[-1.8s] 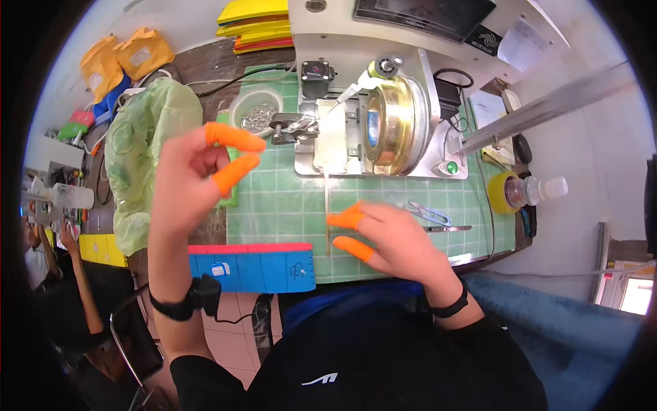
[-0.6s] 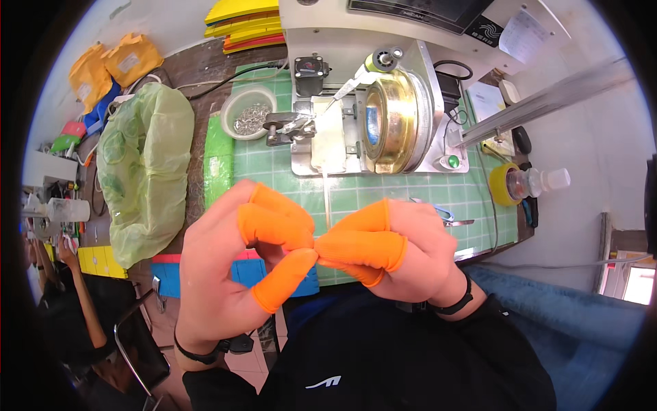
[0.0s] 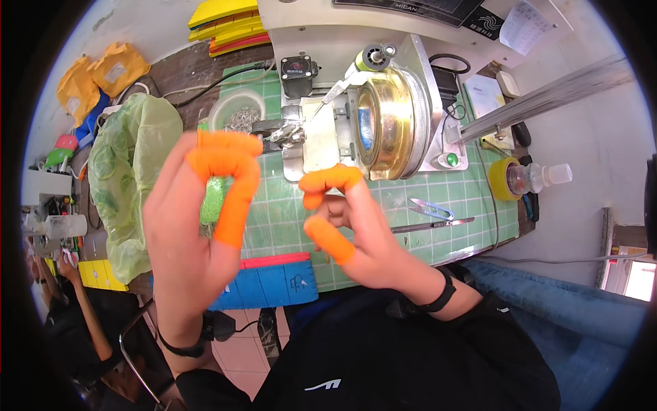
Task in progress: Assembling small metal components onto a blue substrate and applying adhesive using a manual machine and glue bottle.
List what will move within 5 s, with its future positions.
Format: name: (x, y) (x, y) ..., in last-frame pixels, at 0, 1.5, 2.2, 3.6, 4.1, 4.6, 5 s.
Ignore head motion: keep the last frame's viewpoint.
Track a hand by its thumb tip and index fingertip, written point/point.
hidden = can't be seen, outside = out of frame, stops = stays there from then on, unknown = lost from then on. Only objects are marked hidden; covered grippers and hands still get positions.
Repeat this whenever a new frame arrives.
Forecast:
left hand: (245, 179)/(246, 171) (277, 144)/(278, 122) (278, 166)/(284, 140) (246, 217)/(261, 186) (353, 259)/(390, 233) (421, 282)/(430, 237) (520, 330)/(498, 260)
right hand: (306, 225)/(307, 185) (303, 139)/(307, 129) (303, 138)/(310, 129) (397, 253)/(399, 239) (564, 120)/(562, 115) (563, 178)/(564, 168) (552, 232)/(551, 224)

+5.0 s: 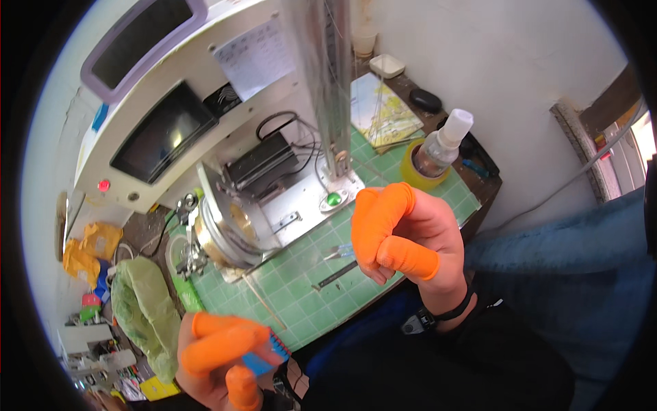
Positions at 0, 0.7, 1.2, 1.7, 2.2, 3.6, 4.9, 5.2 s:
left hand: (243, 382)/(243, 328) (241, 316)/(263, 304) (272, 333)/(263, 326) (175, 273)/(160, 257) (212, 237)/(191, 215) (182, 285)/(178, 271) (177, 290)/(173, 277) (176, 292)/(174, 279)
right hand: (381, 255)/(371, 247) (433, 263)/(376, 309) (314, 332)/(294, 313) (258, 206)/(248, 198) (251, 216)/(241, 206) (364, 154)/(365, 144) (373, 170)/(359, 163) (411, 149)/(404, 133)

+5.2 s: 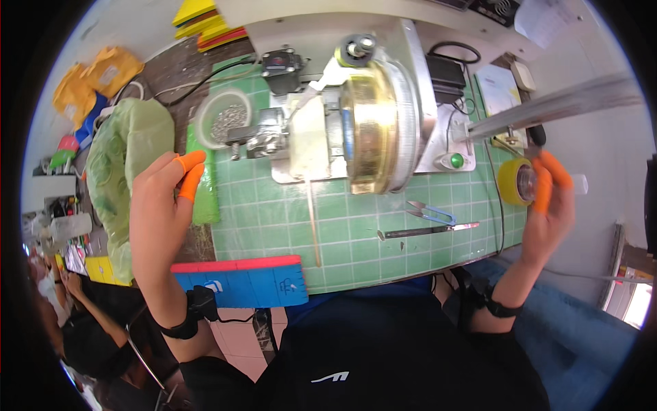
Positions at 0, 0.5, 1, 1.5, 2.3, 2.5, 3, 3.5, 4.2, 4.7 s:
thin wooden applicator stick: (313, 221) (313, 221) (313, 221) (313, 221) (313, 221) (313, 221) (305, 202) (318, 192) (345, 213) (304, 216)
left hand: (191, 174)/(195, 153) (192, 192)/(184, 160) (237, 113)/(239, 79) (261, 106)/(288, 87) (262, 282)/(265, 275) (249, 106)/(262, 86) (303, 268)/(310, 259) (300, 255)/(296, 246) unknown
right hand: (544, 174)/(546, 158) (259, 187)/(272, 148) (294, 144)/(294, 130) (298, 112)/(293, 97) (294, 134)/(294, 130) (295, 105)/(294, 100) (323, 236)/(312, 220) (326, 204)/(318, 183) (355, 245)/(342, 219) (350, 238)/(347, 199)

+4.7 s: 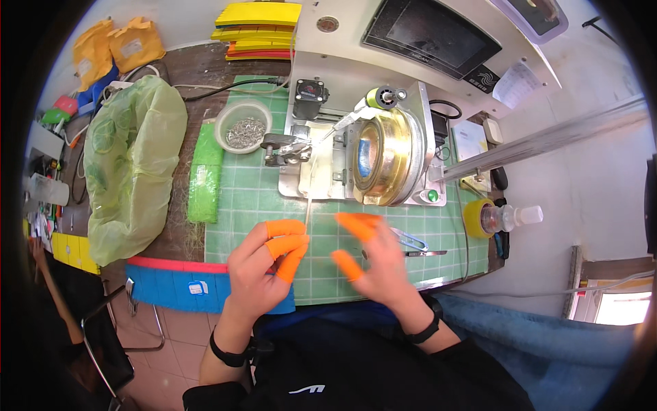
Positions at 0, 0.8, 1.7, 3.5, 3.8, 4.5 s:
left hand: (301, 246)/(301, 240) (237, 118)/(243, 108) (225, 136)/(228, 123) (264, 140)/(262, 131) (268, 141)/(267, 133) (255, 142)/(256, 133)
right hand: (343, 253)/(347, 215) (470, 221)/(452, 215) (457, 220)/(440, 215) (540, 348)/(527, 324) (546, 331)/(531, 313) (547, 322)/(535, 308)

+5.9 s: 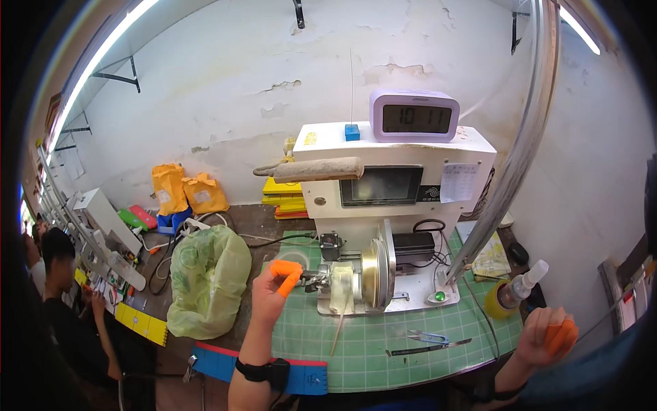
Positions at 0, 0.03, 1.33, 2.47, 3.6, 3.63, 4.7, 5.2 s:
blue thread snips: (429, 337) (429, 337) (429, 337) (429, 337) (342, 299) (341, 297) stops
left hand: (298, 277)/(298, 271) (298, 278)/(298, 271) (297, 279)/(297, 273) (308, 278)/(311, 268) (321, 275)/(322, 269) stops
right hand: (577, 331)/(558, 338) (577, 329)/(558, 337) (586, 329)/(567, 336) (441, 340)/(439, 326) (352, 294)/(317, 307) (354, 293)/(322, 304) (351, 288)/(333, 296) (351, 287)/(333, 296)

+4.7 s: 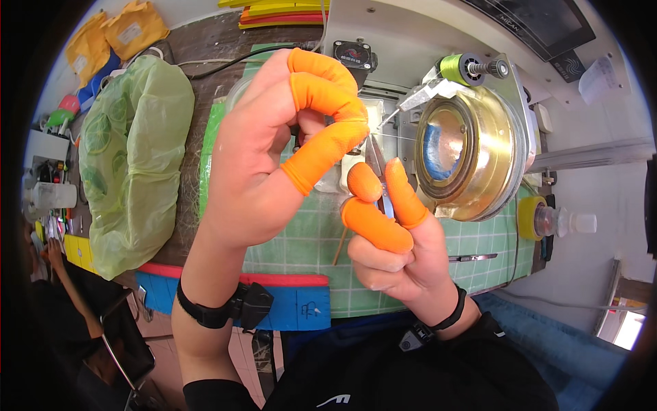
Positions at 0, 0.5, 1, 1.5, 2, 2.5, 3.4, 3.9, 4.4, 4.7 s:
blue thread snips: (381, 185) (379, 183) (380, 194) (466, 282) (458, 240) (456, 242) (462, 250) stops
left hand: (348, 136)/(348, 121) (345, 135)/(346, 124) (338, 134)/(339, 120) (263, 126)/(277, 103) (221, 227)/(214, 195) (177, 292)/(125, 149) (303, 145)/(311, 109) (334, 170)/(344, 156) (376, 140)/(369, 117) (369, 165)/(374, 145)
right hand: (399, 162)/(375, 187) (398, 162)/(374, 187) (403, 175)/(378, 206) (480, 269)/(450, 286) (451, 242)/(454, 229) (455, 250)/(460, 230) (360, 138)/(361, 119) (374, 139)/(371, 129) (388, 137)/(382, 129) (386, 150)/(380, 142)

